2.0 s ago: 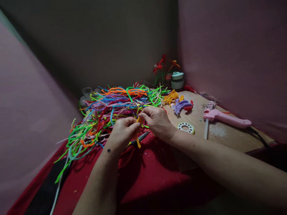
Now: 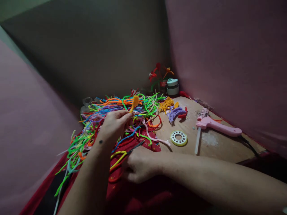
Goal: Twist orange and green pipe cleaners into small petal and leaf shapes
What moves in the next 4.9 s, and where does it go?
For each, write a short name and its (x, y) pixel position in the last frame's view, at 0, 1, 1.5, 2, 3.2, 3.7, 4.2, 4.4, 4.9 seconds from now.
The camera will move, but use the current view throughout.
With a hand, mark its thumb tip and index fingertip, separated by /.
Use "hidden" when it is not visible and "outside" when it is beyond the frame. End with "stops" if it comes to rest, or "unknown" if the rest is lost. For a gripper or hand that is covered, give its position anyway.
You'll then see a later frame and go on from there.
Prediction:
long orange pipe cleaner: hidden hidden hidden hidden hidden hidden outside (140, 93) (146, 122)
left hand: (136, 115)/(134, 123) (159, 112)/(161, 115) (55, 126)/(58, 123) (91, 141)/(86, 138) (88, 133)/(84, 132) unknown
right hand: (124, 177)/(130, 176) (129, 178)/(131, 179) (128, 177)/(135, 178) (127, 174)/(135, 176) (127, 174)/(135, 176) (127, 174)/(134, 177) (122, 175)/(130, 179) (122, 133)/(119, 132) (147, 116)/(146, 117)

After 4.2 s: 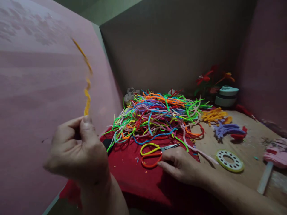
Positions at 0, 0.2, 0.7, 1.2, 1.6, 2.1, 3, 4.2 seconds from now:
long orange pipe cleaner: (89, 81) (204, 95) (191, 125) (193, 120) (193, 116) (210, 121) (200, 125) (195, 123)
left hand: (114, 130)/(118, 130) (160, 128)/(162, 129) (189, 130)/(186, 135) unknown
right hand: (160, 164)/(167, 172) (176, 129)/(168, 126) (191, 120)/(190, 120) (199, 112)/(199, 112) (203, 109)/(200, 107) (178, 125)/(178, 126) (177, 127)/(178, 132) (181, 121)/(179, 124)

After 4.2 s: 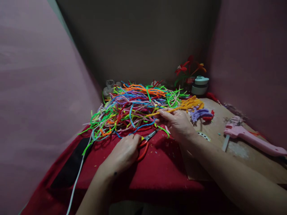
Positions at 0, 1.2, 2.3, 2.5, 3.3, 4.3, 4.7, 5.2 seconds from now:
long orange pipe cleaner: (173, 110) (178, 109) (175, 109) (176, 109) (177, 108) (164, 110) (148, 111) (136, 111)
scissors with yellow and red handles: (144, 140) (144, 136) (144, 136) (146, 137) (140, 135) (145, 138) stops
left hand: (135, 147)/(139, 148) (139, 146)/(142, 132) (137, 147)/(141, 133) (139, 149)/(142, 134) (137, 145)/(140, 132) (147, 126)/(142, 134) (119, 113)/(121, 111) (153, 108)/(157, 110)
right hand: (159, 110)/(159, 113) (157, 114)/(156, 116) (156, 116)/(155, 121) (156, 116)/(155, 121) (160, 112)/(159, 116) (169, 103)/(169, 106) (171, 102)/(172, 103) (165, 106)/(164, 107)

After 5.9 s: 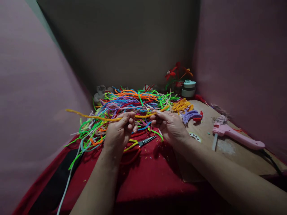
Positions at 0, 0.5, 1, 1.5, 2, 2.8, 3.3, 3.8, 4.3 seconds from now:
long orange pipe cleaner: (119, 119) (126, 117) (116, 123) (122, 129) (119, 128) (120, 129) (122, 129) (124, 132) (124, 130)
scissors with yellow and red handles: (139, 145) (139, 145) (138, 146) (137, 147) (136, 136) (136, 136) (139, 138) stops
left hand: (131, 114)/(134, 114) (127, 112)/(130, 115) (131, 149)/(135, 151) (133, 159)/(139, 142) (124, 148)/(132, 131) (124, 148)/(133, 132) (133, 150)/(138, 135) (130, 152)/(136, 136) (138, 149)/(142, 134)
right hand: (156, 111)/(155, 113) (154, 115)/(157, 114) (155, 114)/(157, 112) (155, 113)/(156, 112) (153, 115)/(155, 115) (152, 116)/(153, 117) (152, 117)/(154, 116) (151, 119)/(153, 118) (151, 119)/(154, 118)

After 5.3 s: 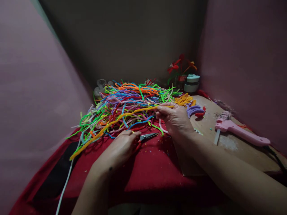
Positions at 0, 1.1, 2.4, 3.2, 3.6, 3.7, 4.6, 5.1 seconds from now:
long orange pipe cleaner: (120, 117) (118, 107) (128, 121) (133, 122) (133, 120) (133, 120) (134, 116) (133, 117)
scissors with yellow and red handles: (140, 139) (141, 138) (141, 137) (138, 130) (140, 129) (140, 129) (144, 127) (144, 126)
left hand: (137, 142)/(142, 136) (137, 105)/(142, 110) (135, 141)/(136, 142) (127, 140)/(130, 129) (130, 137)/(132, 128) (131, 137)/(133, 128) (135, 139)/(137, 129) (135, 138)/(137, 130)
right hand: (157, 106)/(161, 106) (152, 111)/(151, 112) (157, 109)/(156, 110) (156, 106)/(158, 108) (155, 108)/(159, 108) (155, 108)/(159, 108) (155, 110)/(158, 110) (153, 109)/(156, 110)

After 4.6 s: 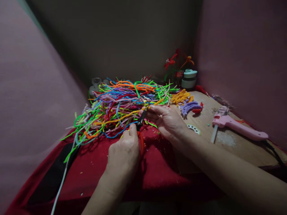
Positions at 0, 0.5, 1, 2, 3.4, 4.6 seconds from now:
long orange pipe cleaner: (128, 115) (127, 115) (127, 114) (119, 110) (143, 114) (140, 110)
scissors with yellow and red handles: (139, 126) (139, 125) (141, 125) (141, 142) stops
left hand: (131, 138)/(133, 128) (131, 137)/(133, 129) (134, 138)/(138, 132) (134, 114)/(137, 113) (108, 102)/(115, 100) (141, 110)/(140, 107)
right hand: (150, 107)/(153, 107) (148, 107)/(151, 107) (149, 107)/(152, 107) (153, 105)/(154, 106) (169, 88)/(177, 96) (150, 103)/(152, 102)

